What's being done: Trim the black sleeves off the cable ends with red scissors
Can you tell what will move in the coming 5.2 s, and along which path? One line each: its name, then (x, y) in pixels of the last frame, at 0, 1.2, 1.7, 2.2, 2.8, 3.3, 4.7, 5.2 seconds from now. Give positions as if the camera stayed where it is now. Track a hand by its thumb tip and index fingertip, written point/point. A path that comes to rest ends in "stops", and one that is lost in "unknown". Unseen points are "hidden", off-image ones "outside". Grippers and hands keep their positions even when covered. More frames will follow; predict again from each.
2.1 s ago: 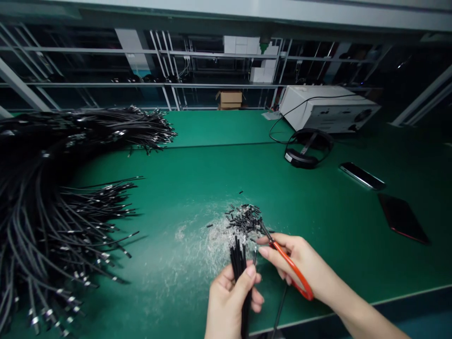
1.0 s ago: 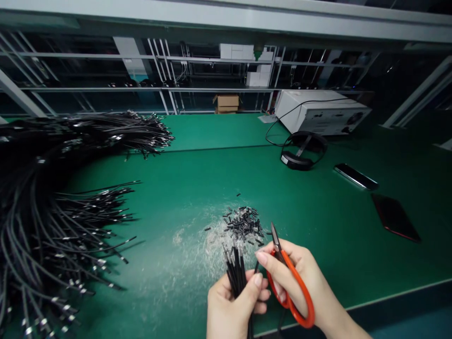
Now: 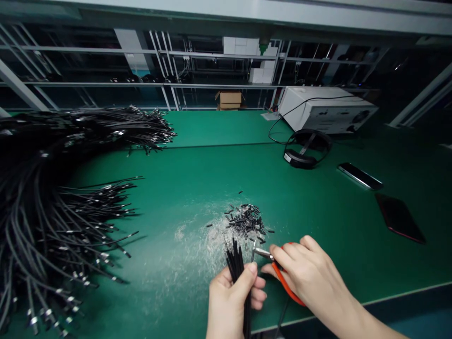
red-handled scissors: (277, 266) (283, 255) (305, 263) (276, 251) (277, 261) (266, 266) (281, 252) (275, 269)
small bundle of black cables: (239, 273) (241, 272) (241, 273) (249, 276) (236, 273) (234, 269) (243, 265) hidden
left hand: (259, 263)/(257, 272) (260, 267)/(256, 268) (254, 265)/(255, 264) (260, 270)/(263, 276) (252, 264)/(248, 262) (249, 259)/(247, 265) (265, 276)/(241, 249) unknown
right hand: (269, 260)/(272, 254) (262, 252)/(260, 257) (281, 260)/(285, 265) (258, 245)/(256, 246) (261, 255)/(261, 257) (255, 265)/(262, 255) (259, 243)/(263, 253) unknown

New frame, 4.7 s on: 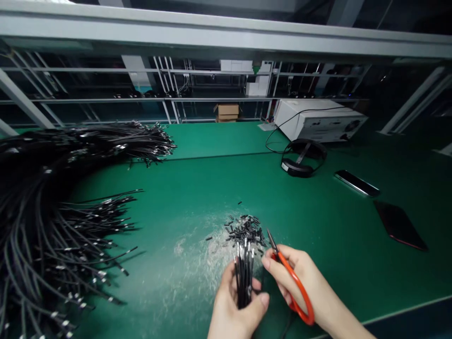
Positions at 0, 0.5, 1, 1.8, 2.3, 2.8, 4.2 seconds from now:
red-handled scissors: (282, 264) (277, 282) (271, 302) (285, 258) (291, 259) (285, 268) (280, 278)

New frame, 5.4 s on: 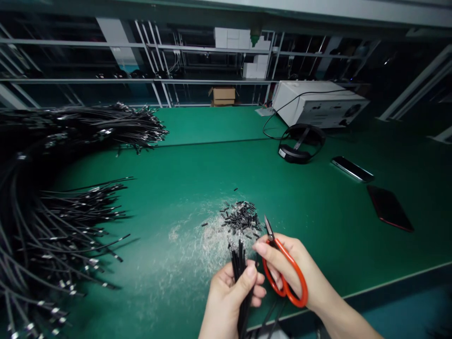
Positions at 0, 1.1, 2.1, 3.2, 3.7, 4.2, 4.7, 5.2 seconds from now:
red-handled scissors: (278, 252) (261, 280) (268, 274) (272, 257) (275, 262) (277, 260) (265, 279) (274, 276)
small bundle of black cables: (240, 272) (236, 267) (233, 265) (238, 269) (227, 270) (222, 271) (226, 272) (224, 268)
left hand: (258, 266)/(258, 267) (255, 272)/(252, 274) (246, 263)/(247, 269) (260, 274)/(250, 267) (243, 265)/(240, 262) (254, 274)/(249, 280) (251, 269)/(252, 281) (245, 266)/(246, 268)
right hand: (261, 244)/(261, 254) (257, 267)/(254, 270) (261, 267)/(268, 268) (252, 254)/(255, 264) (252, 259)/(256, 265) (257, 249)/(259, 260) (253, 265)/(253, 272) (261, 273)/(271, 266)

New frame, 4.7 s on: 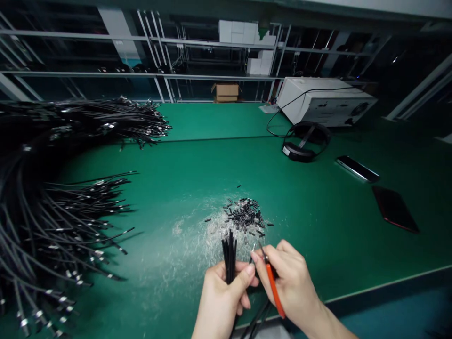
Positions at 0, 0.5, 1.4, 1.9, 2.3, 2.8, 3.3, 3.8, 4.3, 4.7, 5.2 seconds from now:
red-handled scissors: (270, 274) (279, 271) (274, 270) (275, 270) (280, 259) (275, 260) (274, 262) (280, 263) (277, 264) stops
left hand: (256, 264)/(256, 275) (250, 260)/(250, 263) (251, 260)/(250, 263) (255, 263)/(250, 265) (257, 266)/(249, 268) (258, 267)/(248, 271) (259, 268)/(249, 271) (258, 268)/(254, 270) (257, 265)/(257, 271) stops
right hand: (258, 259)/(257, 267) (266, 268)/(275, 261) (265, 262)/(279, 270) (264, 267)/(276, 263) (264, 255)/(275, 263) (251, 253)/(253, 260) (255, 255)/(256, 264) (266, 260)/(268, 254) (270, 263)/(269, 252) (271, 257)/(276, 259) (268, 263)/(273, 257)

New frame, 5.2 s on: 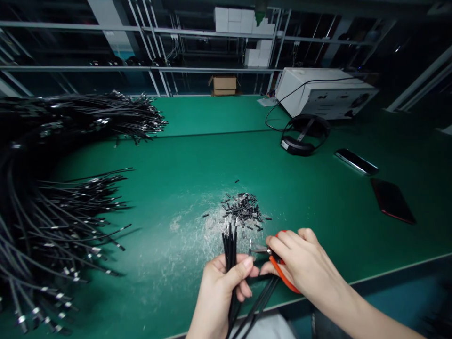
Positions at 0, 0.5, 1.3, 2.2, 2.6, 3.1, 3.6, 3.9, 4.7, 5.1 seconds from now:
red-handled scissors: (275, 261) (274, 259) (311, 269) (272, 251) (270, 252) (277, 242) (264, 257) (285, 245) (272, 252) (272, 254)
left hand: (252, 258)/(254, 263) (251, 258)/(253, 264) (239, 248)/(243, 251) (255, 255)/(249, 254) (256, 255)/(253, 258) (257, 256)/(250, 261) (254, 257)/(249, 259) (249, 251)/(246, 251) (251, 250)/(251, 257) (250, 248)/(250, 255)
right hand: (265, 257)/(270, 251) (268, 252)/(278, 258) (297, 268)/(299, 255) (256, 234)/(260, 227) (253, 238)/(258, 231) (255, 236)/(260, 226) (251, 250)/(253, 239) (266, 239)/(267, 226) (264, 248)/(267, 244) (265, 249)/(274, 251)

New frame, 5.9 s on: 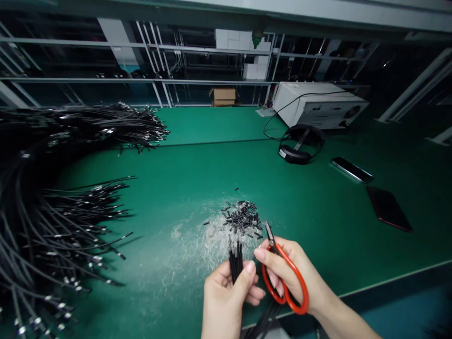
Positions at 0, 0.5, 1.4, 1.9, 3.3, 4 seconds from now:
red-handled scissors: (278, 258) (276, 260) (276, 257) (269, 259) (296, 259) (268, 270)
right hand: (257, 254)/(259, 261) (255, 253)/(256, 265) (261, 260)/(265, 249) (261, 255)/(268, 256) (273, 252)/(273, 247) (261, 260)/(254, 258)

